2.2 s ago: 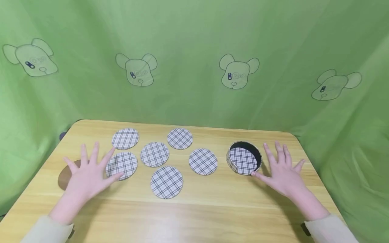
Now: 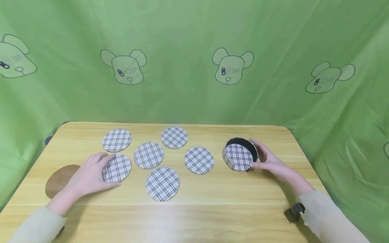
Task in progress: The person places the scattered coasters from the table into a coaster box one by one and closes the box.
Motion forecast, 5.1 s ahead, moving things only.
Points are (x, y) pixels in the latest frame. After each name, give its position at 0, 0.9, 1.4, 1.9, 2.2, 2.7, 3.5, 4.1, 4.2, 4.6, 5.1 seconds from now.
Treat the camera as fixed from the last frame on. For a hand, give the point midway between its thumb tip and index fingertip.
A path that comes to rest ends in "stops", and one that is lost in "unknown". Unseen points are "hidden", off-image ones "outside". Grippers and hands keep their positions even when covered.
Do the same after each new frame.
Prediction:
round plaid coaster: (115, 169) (118, 169) (128, 164) (148, 157) (159, 152) (180, 150) (210, 149) (231, 150) (234, 151) (240, 152) (241, 155)
left hand: (129, 167) (130, 167) (139, 162) (157, 155) (170, 151) (190, 148) (220, 148) (239, 149) (242, 149) (249, 151) (251, 154)

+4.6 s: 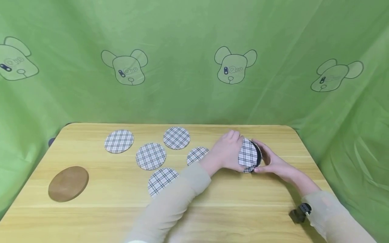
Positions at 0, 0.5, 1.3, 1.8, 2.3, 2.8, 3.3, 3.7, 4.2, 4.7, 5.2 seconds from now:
left hand: (252, 152) (255, 155) (253, 155) (252, 155) (247, 156) (226, 150) (207, 144) (190, 143) (172, 141) (154, 139) (140, 139)

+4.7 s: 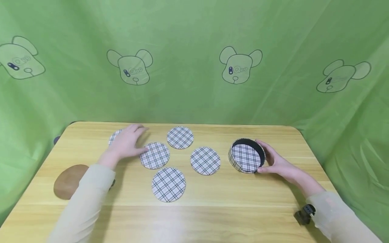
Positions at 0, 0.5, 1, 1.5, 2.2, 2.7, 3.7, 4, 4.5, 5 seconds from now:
round plaid coaster: (122, 140) (122, 140) (124, 139) (124, 139) (125, 140) (127, 139) (150, 140) (158, 141) (174, 145) (190, 145)
left hand: (158, 138) (144, 138) (139, 137) (141, 138) (141, 139) (143, 138) (165, 139) (173, 141) (189, 143) (204, 145)

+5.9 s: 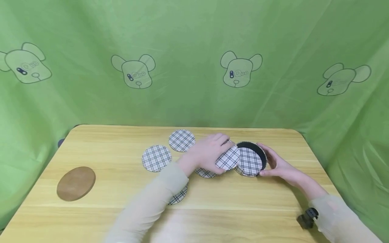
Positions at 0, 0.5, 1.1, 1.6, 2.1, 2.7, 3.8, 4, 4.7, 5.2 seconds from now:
round plaid coaster: (226, 156) (241, 159) (249, 158) (250, 159) stops
left hand: (238, 157) (253, 159) (260, 157) (263, 159) (264, 161) (263, 161) (249, 158) (244, 156) (223, 153) (209, 152)

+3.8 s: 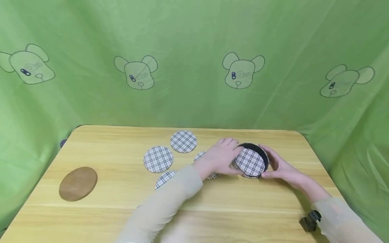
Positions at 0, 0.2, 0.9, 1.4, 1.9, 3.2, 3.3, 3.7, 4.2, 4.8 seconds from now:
left hand: (251, 160) (245, 157) (225, 154) (210, 153) (198, 156) (177, 157) stops

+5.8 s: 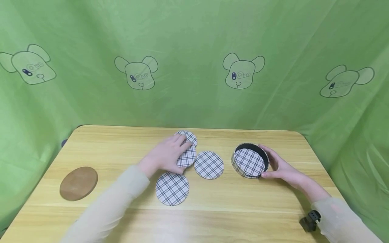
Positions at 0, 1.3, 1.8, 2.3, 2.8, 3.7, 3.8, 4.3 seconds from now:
round plaid coaster: (183, 156) (225, 158) (238, 159) (250, 158) (251, 159) (251, 162) stops
left hand: (198, 155) (238, 158) (251, 159) (261, 159) (265, 159) stops

